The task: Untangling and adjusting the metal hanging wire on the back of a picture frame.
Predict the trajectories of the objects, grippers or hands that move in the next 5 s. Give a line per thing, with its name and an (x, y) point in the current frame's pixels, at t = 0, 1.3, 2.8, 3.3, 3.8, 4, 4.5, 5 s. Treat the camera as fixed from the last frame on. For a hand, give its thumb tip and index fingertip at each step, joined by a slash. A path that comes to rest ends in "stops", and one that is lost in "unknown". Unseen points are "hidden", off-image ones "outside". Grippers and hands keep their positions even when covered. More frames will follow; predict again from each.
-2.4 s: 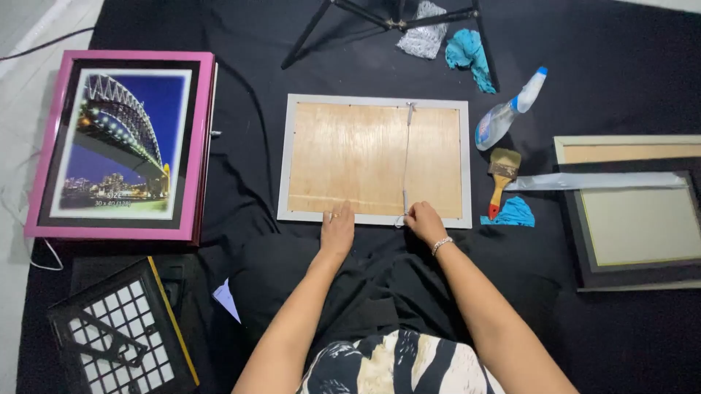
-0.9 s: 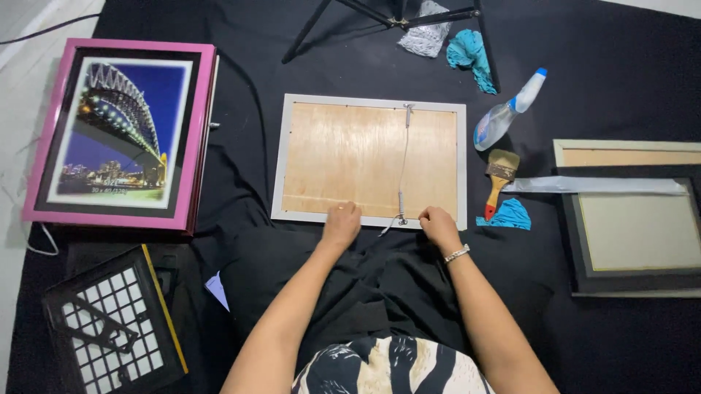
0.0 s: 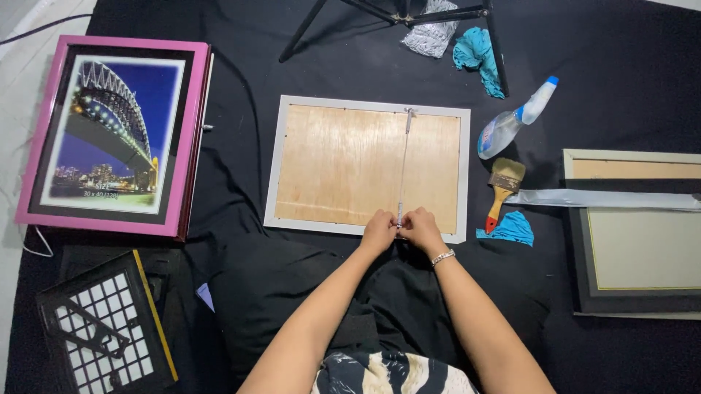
right hand: (400, 231)/(404, 226) (408, 224)/(408, 221) (409, 211)/(409, 220) (402, 224)/(400, 217) (403, 223)/(401, 216) (401, 226)/(401, 214) (403, 225)/(406, 223) (402, 206)/(404, 207)

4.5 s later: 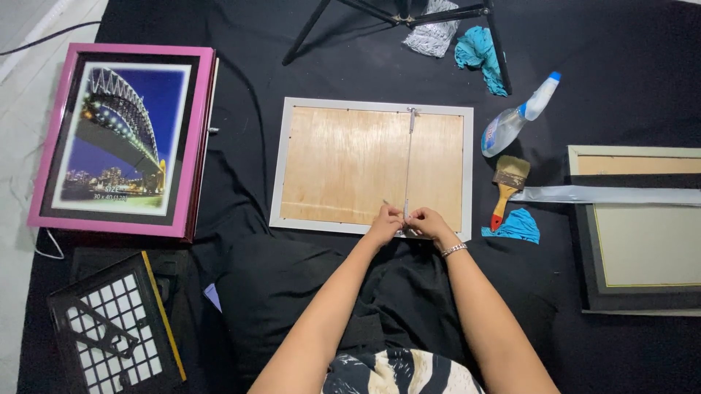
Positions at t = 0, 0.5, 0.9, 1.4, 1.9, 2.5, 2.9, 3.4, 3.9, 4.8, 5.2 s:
left hand: (401, 226)/(397, 211) (408, 226)/(406, 217) (401, 217)/(402, 215) (394, 207)/(379, 207) (384, 207)/(365, 201) (393, 221)/(390, 210) (405, 225)/(403, 220) (406, 221)/(402, 222) (404, 219)/(400, 216) (399, 225)/(401, 213) (400, 225)/(400, 214)
right hand: (407, 222)/(410, 220) (405, 203)/(408, 204) (410, 214)/(408, 210) (406, 218)/(404, 208) (403, 220)/(402, 210) (407, 212)/(413, 205) (405, 203)/(409, 195) (416, 205)/(417, 199) (407, 214)/(406, 209) (407, 219)/(397, 208) (409, 220)/(402, 214)

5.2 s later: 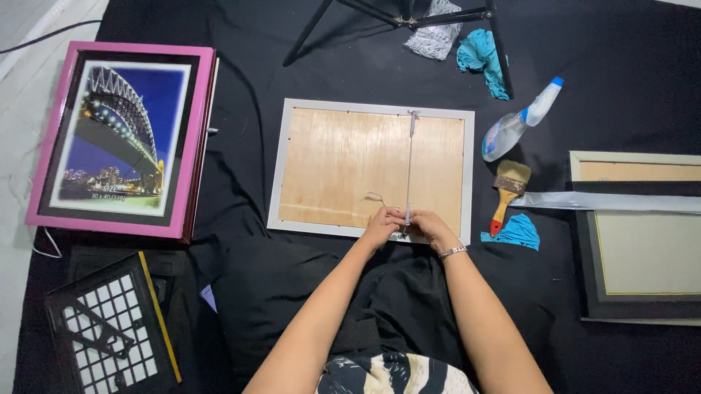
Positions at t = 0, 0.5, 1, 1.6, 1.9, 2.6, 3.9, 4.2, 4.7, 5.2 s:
right hand: (408, 220)/(401, 215) (420, 196)/(422, 190) (405, 194)/(417, 183) (405, 215)/(401, 209) (403, 213)/(401, 205) (423, 192)/(427, 185) (402, 213)/(398, 204) (402, 215)/(397, 207) (402, 214)/(401, 209) (420, 193)/(423, 184)

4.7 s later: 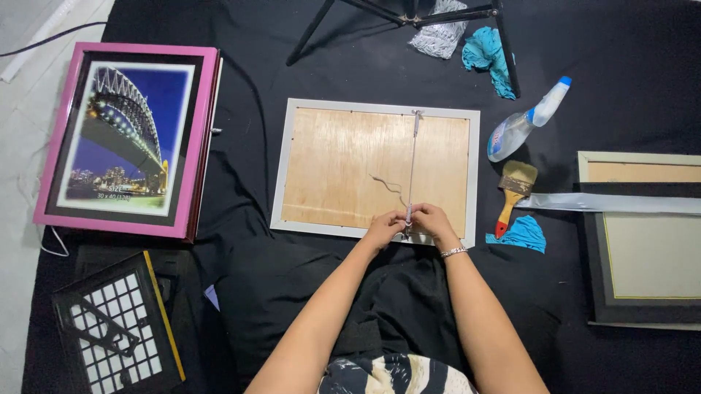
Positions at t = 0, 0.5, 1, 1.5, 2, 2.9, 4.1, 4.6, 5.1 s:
left hand: (408, 226)/(412, 217) (411, 228)/(410, 220) (408, 220)/(408, 223) (405, 219)/(399, 219) (403, 222)/(405, 220) (404, 225)/(407, 219) (404, 220)/(404, 223) (401, 219)/(398, 219) (398, 223)/(403, 223)
right hand: (408, 215)/(407, 210) (427, 194)/(429, 185) (418, 196)/(416, 186) (410, 216)/(404, 209) (405, 217)/(401, 206) (403, 217)/(402, 213) (415, 204)/(402, 194) (404, 212)/(402, 206) (404, 215)/(397, 211)

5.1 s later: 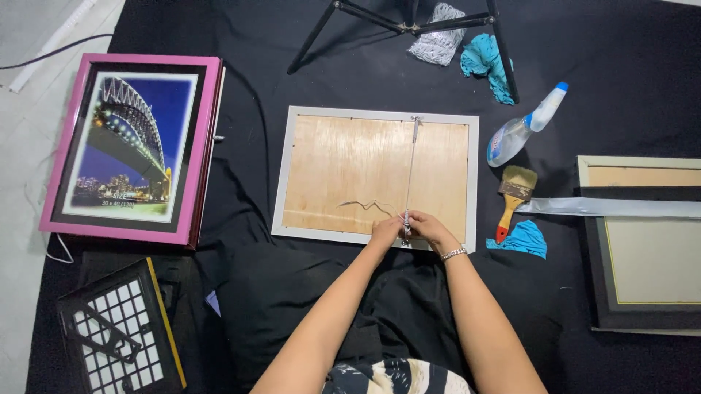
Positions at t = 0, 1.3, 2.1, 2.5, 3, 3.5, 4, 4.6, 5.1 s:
right hand: (408, 219)/(401, 215) (440, 199)/(440, 193) (410, 220)/(407, 213) (408, 218)/(406, 211) (436, 197)/(442, 191) (408, 206)/(403, 195) (412, 220)/(409, 213) (408, 217)/(406, 214) (449, 195)/(447, 197)

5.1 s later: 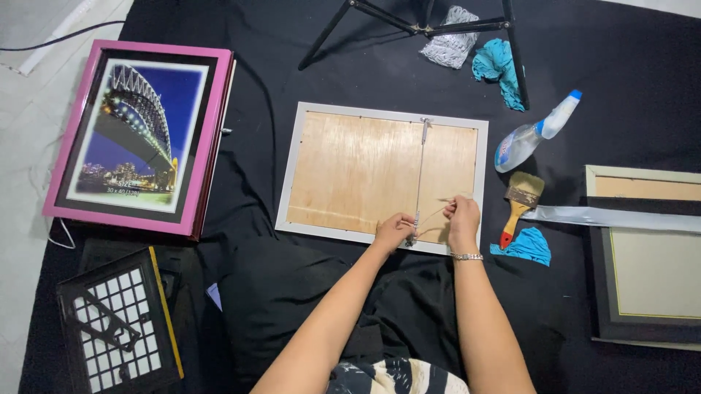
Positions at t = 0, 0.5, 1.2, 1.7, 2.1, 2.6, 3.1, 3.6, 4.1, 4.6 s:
left hand: (418, 231)/(417, 223) (416, 225)/(414, 222) (410, 221)/(409, 226) (409, 221)/(406, 228) (410, 222)/(406, 231) (408, 223)/(406, 232) (415, 229)/(416, 227) (419, 227)/(416, 225) (412, 224)/(411, 228) (408, 222)/(405, 230)
right hand: (456, 196)/(455, 198) (415, 200)/(412, 190) (412, 219)/(413, 214) (412, 218)/(409, 208) (411, 217)/(410, 212) (411, 221)/(408, 219) (442, 201)/(441, 203) (448, 186)/(446, 185) (425, 213)/(419, 209) (412, 220)/(409, 211)

